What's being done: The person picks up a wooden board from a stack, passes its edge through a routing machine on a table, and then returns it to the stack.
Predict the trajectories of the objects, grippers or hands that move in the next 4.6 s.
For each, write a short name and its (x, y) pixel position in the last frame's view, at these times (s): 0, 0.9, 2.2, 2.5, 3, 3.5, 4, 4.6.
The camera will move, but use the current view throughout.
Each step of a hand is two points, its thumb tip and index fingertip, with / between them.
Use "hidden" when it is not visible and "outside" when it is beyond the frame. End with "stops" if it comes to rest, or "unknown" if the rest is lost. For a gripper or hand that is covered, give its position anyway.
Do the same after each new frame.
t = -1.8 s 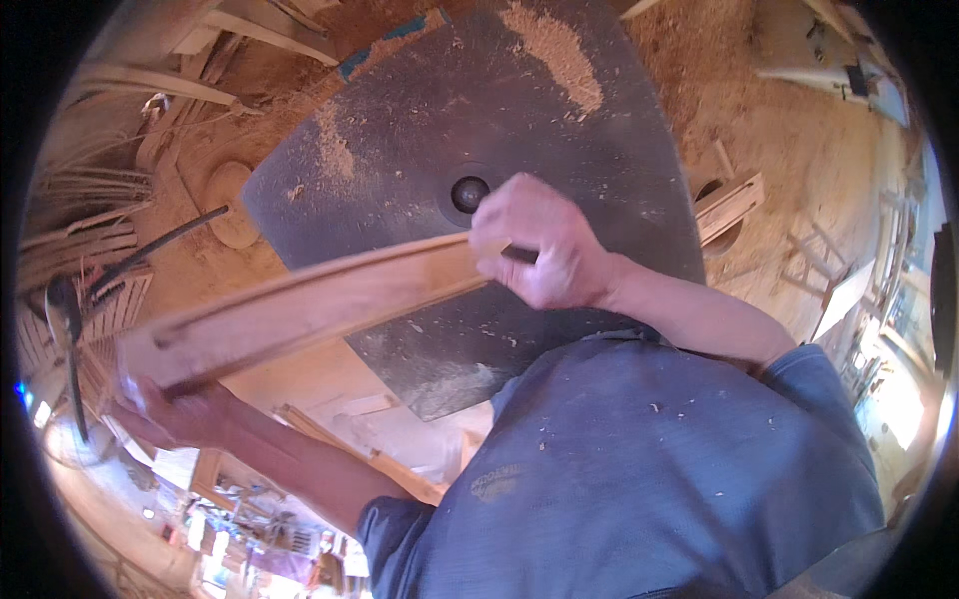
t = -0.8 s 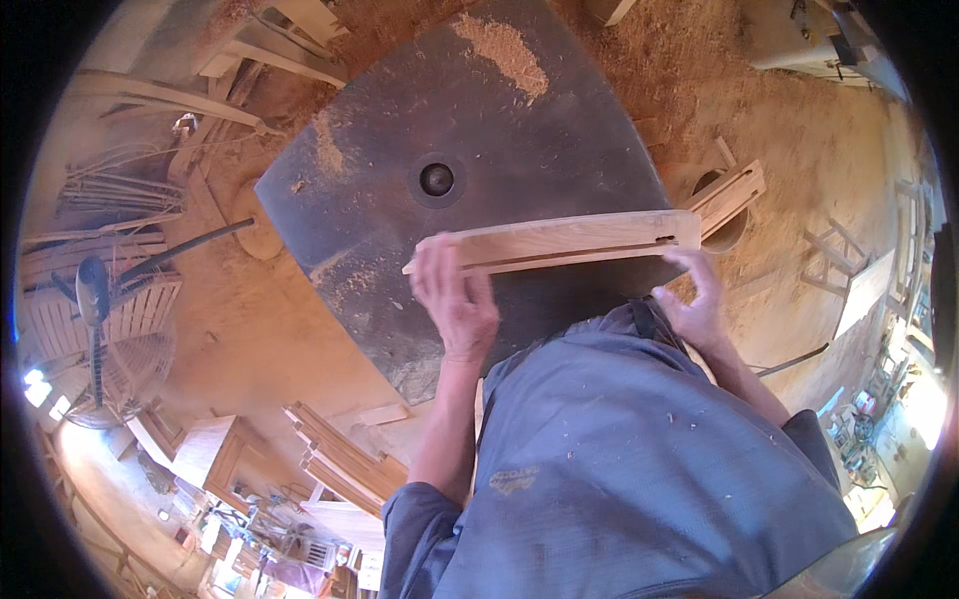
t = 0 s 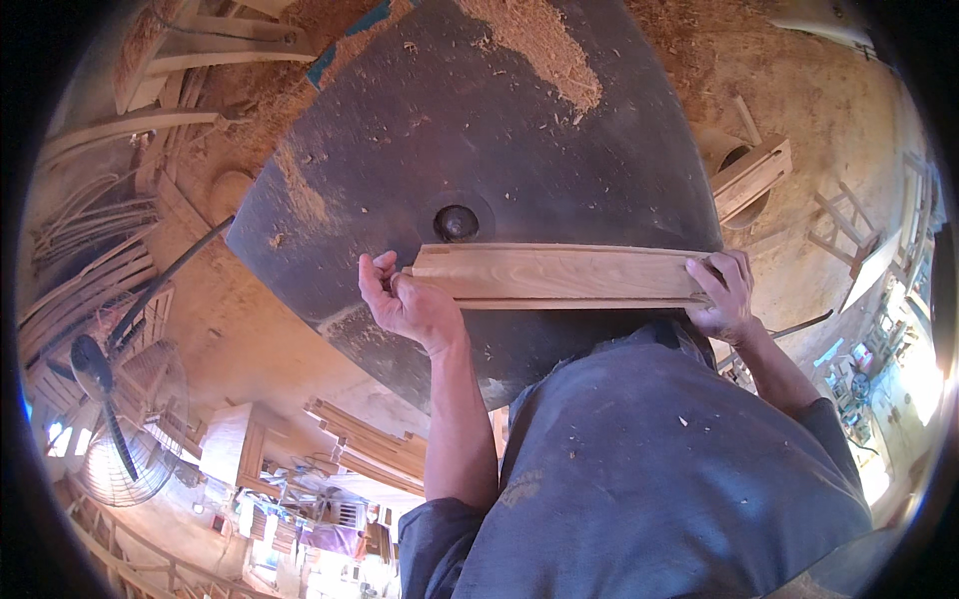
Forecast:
grooved wooden board: (560, 277) (553, 270) (475, 258) (451, 262) (469, 259) (437, 264) (417, 272) (404, 280)
left hand: (396, 281)/(366, 254) (384, 268)/(343, 243) (300, 277)/(260, 283) (276, 286)/(243, 297) (303, 274)/(265, 282) (266, 293)/(239, 303) (258, 314)/(238, 326) (259, 317)/(253, 321)
right hand: (698, 296)/(690, 264) (688, 302)/(685, 265) (606, 287)/(603, 244) (571, 282)/(564, 250) (607, 285)/(597, 260) (548, 277)/(535, 265) (507, 281)/(489, 269) (485, 288)/(460, 277)

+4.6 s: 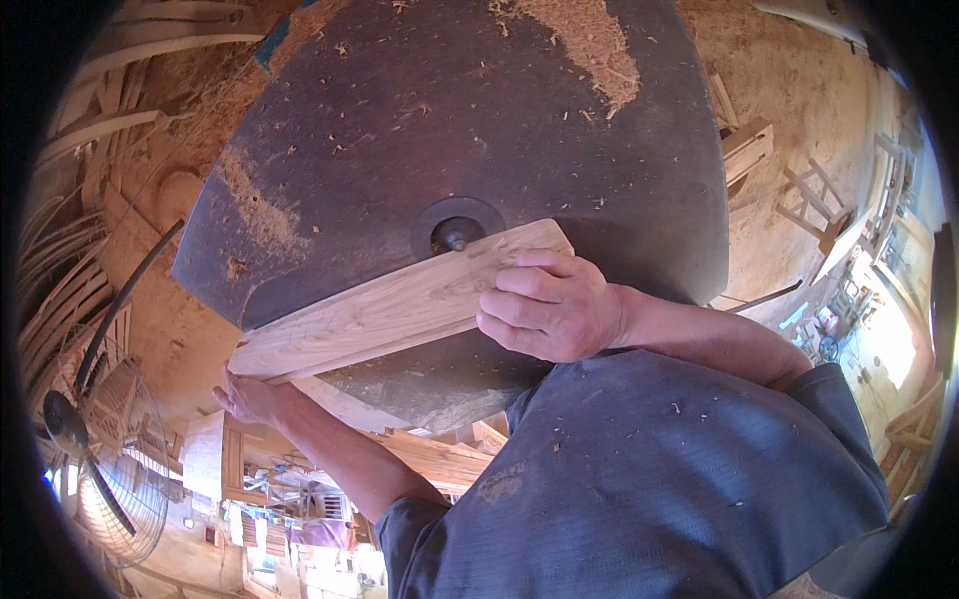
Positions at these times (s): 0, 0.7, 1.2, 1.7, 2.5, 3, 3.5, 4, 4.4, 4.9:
grooved wooden board: (396, 310) (377, 329) (375, 327) (361, 359) (526, 388) (506, 368) (427, 346) (409, 336) (404, 336) (394, 387)
left hand: (224, 363)/(217, 365) (240, 374)/(244, 365) (239, 375)/(242, 367) (244, 393)/(243, 379) (320, 451)/(320, 432) (339, 426)/(350, 424) (287, 403)/(296, 398) (275, 403)/(283, 394) (277, 404)/(284, 399) (316, 458)/(315, 449)
right hand: (512, 327)/(485, 321) (479, 353)/(456, 346) (469, 352)/(451, 345) (464, 396)/(447, 387) (664, 367)/(703, 315) (638, 353)/(646, 320) (558, 322)/(567, 292) (522, 305)/(527, 274) (513, 306)/(522, 281) (480, 379)/(488, 349)

